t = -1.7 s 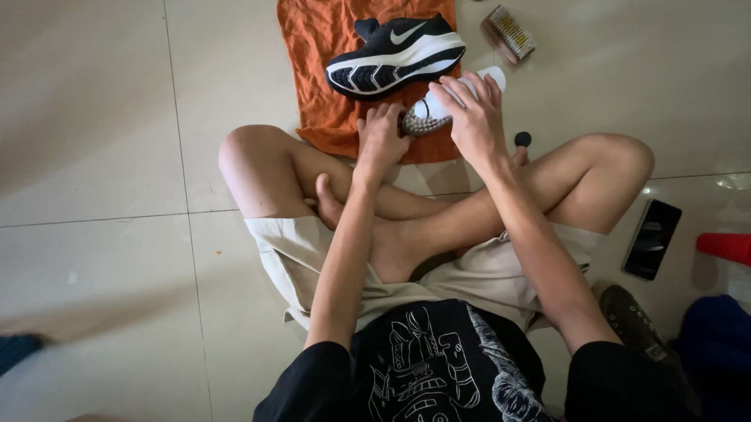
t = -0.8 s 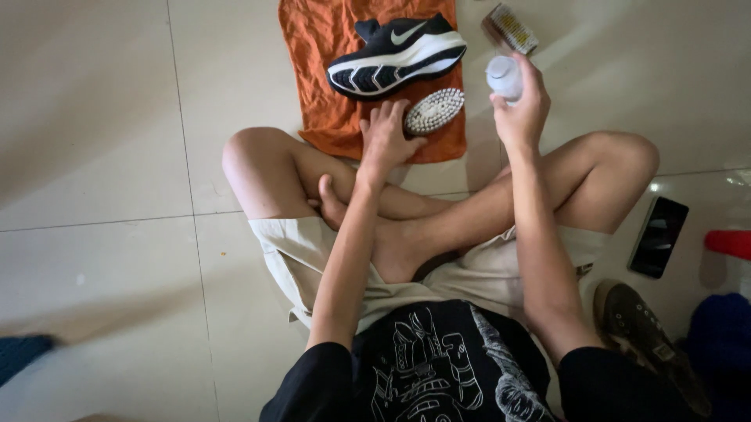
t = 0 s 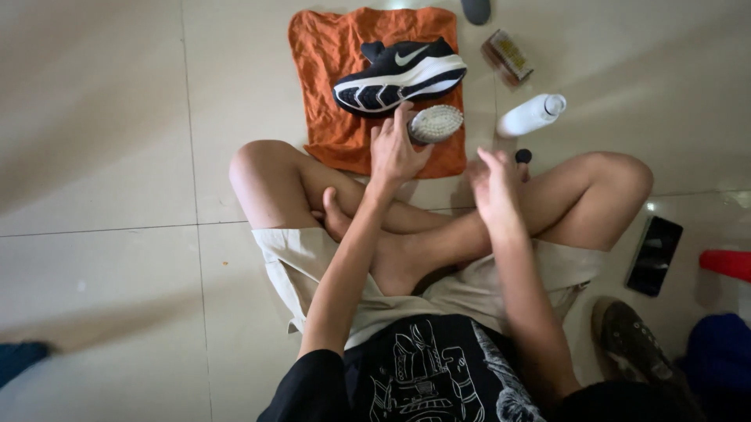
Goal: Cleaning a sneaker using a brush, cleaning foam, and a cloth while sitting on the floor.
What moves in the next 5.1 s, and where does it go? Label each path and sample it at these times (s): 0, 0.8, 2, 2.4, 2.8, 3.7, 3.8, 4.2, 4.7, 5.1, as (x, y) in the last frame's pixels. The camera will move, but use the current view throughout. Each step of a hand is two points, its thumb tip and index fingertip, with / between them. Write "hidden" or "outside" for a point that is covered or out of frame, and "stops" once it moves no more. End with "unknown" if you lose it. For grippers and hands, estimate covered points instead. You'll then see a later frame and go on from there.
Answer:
black sneaker with white sole: (400, 76) (400, 76) (393, 83) (402, 130) (399, 132) (394, 133) (389, 134) (392, 138) (394, 126) (397, 116)
white oval scrub brush: (435, 124) (435, 53) (424, 27) (408, 105) (413, 104) (408, 114) (406, 114) (412, 101) (427, 79) (426, 74)
left hand: (432, 147)/(411, 104) (425, 92)/(355, 34) (380, 104)/(371, 91) (395, 140)/(387, 115) (399, 150)/(389, 114) (404, 95)/(403, 105) (399, 100)/(400, 104) (401, 95)/(394, 106) (398, 86)/(401, 94) (397, 82)/(397, 92)
right hand: (479, 146)/(489, 146) (451, 64)/(444, 34) (422, 55)/(418, 2) (418, 118)/(382, 93) (402, 139)/(395, 100) (389, 136)/(387, 106) (386, 136)/(385, 104) (391, 122)/(393, 90) (409, 100)/(408, 70) (408, 94)/(407, 63)

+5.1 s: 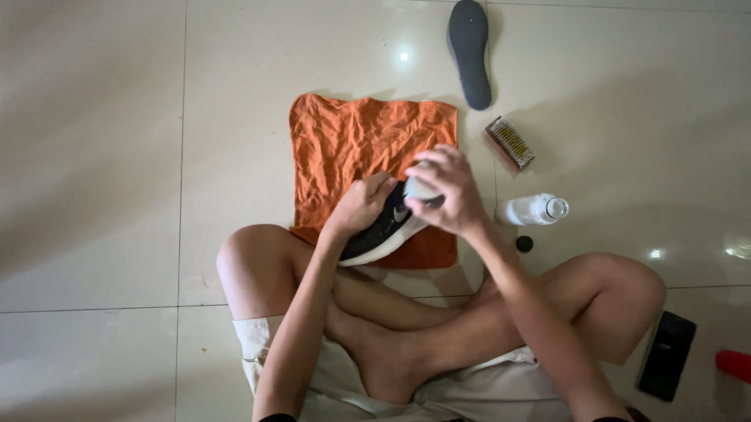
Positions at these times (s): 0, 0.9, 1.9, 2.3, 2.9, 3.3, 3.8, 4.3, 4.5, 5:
black sneaker with white sole: (393, 220) (383, 208) (389, 204) (393, 205) (391, 206) (393, 203) (377, 195) (372, 193) (376, 196) (378, 197)
white oval scrub brush: (424, 183) (413, 191) (435, 166) (439, 155) (440, 163) (438, 159) (417, 155) (413, 152) (408, 167) (402, 172)
left hand: (394, 184)/(394, 191) (420, 142)/(406, 166) (388, 140)/(412, 159) (402, 145)/(421, 165) (399, 143)/(420, 171) (402, 140)/(415, 166) (358, 128)/(405, 154) (347, 127)/(399, 157) (333, 123)/(399, 149) (331, 125)/(403, 139)
right hand: (404, 200)/(404, 171) (389, 216)/(395, 184) (425, 182)/(429, 154) (435, 167)/(434, 143) (435, 176)/(424, 148) (435, 171)/(426, 143) (398, 170)/(410, 127) (395, 169)/(405, 132) (394, 183)/(401, 148) (387, 193)/(388, 158)

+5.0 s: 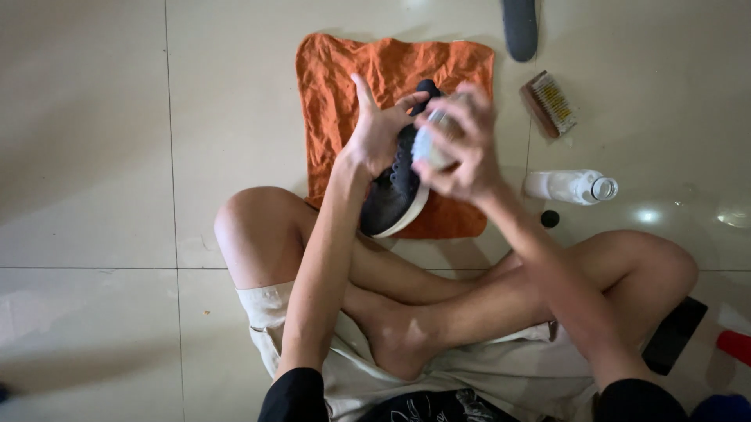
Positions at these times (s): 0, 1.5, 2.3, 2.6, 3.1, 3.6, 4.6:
black sneaker with white sole: (402, 164) (409, 157) (414, 160) (420, 152) (415, 160) stops
white oval scrub brush: (437, 140) (442, 123) (430, 145) (418, 176) (434, 148) (447, 134) (446, 127)
left hand: (352, 76)/(435, 95) (342, 83)/(429, 79) (337, 72)/(438, 74) (343, 85)/(433, 82) (347, 81)/(434, 84) (347, 84)/(431, 88) (368, 86)/(433, 87)
right hand: (417, 163)/(420, 121) (404, 154)/(409, 116) (400, 177)/(396, 153) (391, 206)/(388, 187) (407, 179)/(403, 161) (418, 162)/(417, 145) (416, 159)/(420, 133)

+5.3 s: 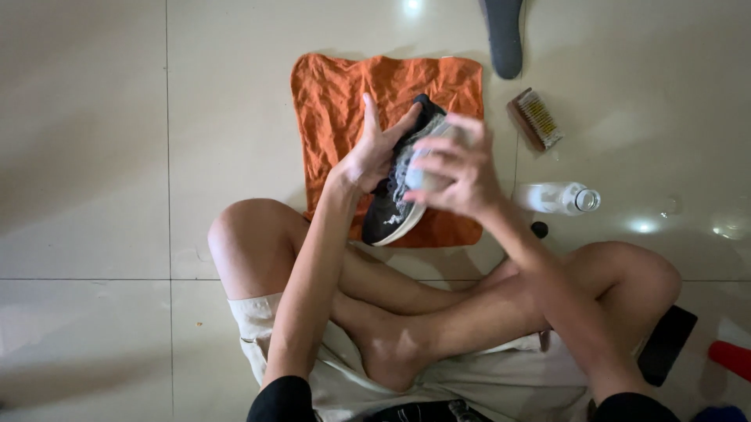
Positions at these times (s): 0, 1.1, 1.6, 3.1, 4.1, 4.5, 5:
white oval scrub brush: (437, 163) (439, 165) (432, 171) (424, 172) (440, 147) (437, 137) (442, 138)
left hand: (363, 97)/(426, 103) (352, 96)/(417, 104) (352, 95)/(417, 103) (361, 89)/(425, 102) (345, 104)/(400, 103) (357, 99)/(423, 103) (354, 97)/(422, 101)
right hand: (403, 197)/(414, 166) (403, 197)/(412, 168) (399, 211)/(400, 176) (400, 209)/(418, 178) (412, 165)/(420, 130) (409, 166)/(417, 130) (411, 172)/(422, 138)

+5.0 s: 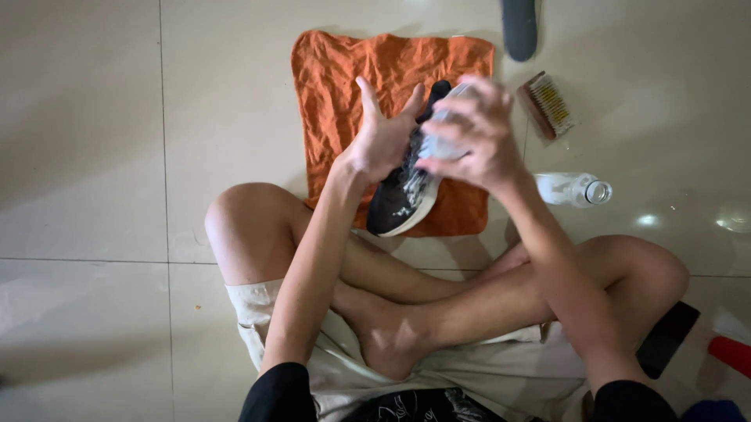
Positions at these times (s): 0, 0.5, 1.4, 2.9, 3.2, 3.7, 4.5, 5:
white oval scrub brush: (449, 125) (448, 127) (431, 154) (435, 144) (417, 175) (420, 175) (461, 125) (449, 122)
right hand: (415, 160)/(428, 125) (414, 160)/(429, 124) (396, 184)/(402, 162) (403, 169)/(407, 137) (383, 209)/(387, 173) (388, 202)/(401, 169) (443, 140)/(453, 109) (420, 149)/(433, 115)

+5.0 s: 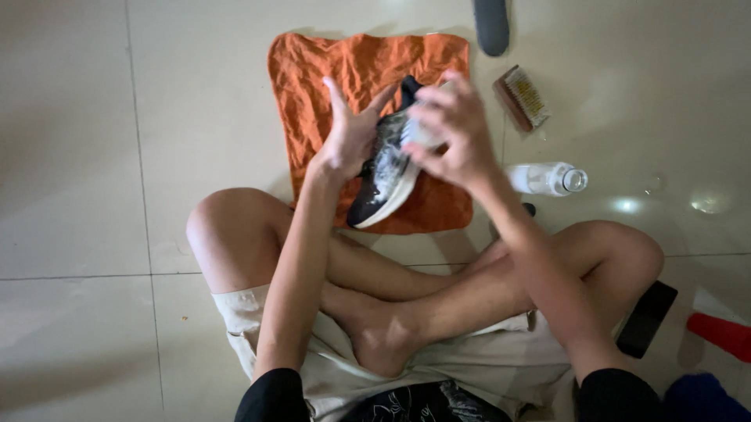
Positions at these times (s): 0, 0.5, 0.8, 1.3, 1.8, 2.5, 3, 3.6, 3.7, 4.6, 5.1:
black sneaker with white sole: (392, 156) (393, 157) (401, 148) (410, 149) (427, 178) (420, 329) (433, 336) (444, 298) (439, 294) (460, 284) (435, 325)
white oval scrub brush: (428, 117) (423, 131) (395, 172) (413, 177) (478, 177) (515, 323) (519, 357) (477, 373) (519, 356) (470, 399) (463, 373)
left hand: (323, 81)/(402, 83) (326, 80)/(407, 88) (322, 85)/(409, 101) (315, 80)/(412, 115) (359, 94)/(482, 151) (349, 244)/(478, 317) (367, 265)/(471, 331) (370, 268)/(441, 304) (381, 265)/(486, 247) (383, 265)/(467, 256) (359, 287)/(411, 309)
right hand: (401, 146)/(412, 111) (400, 157)/(406, 127) (369, 222)/(363, 187) (376, 222)/(370, 204) (426, 231)/(453, 229) (450, 358)/(460, 372) (448, 394)/(455, 412) (428, 411)/(424, 420) (447, 397)/(455, 396) outside (415, 398)/outside

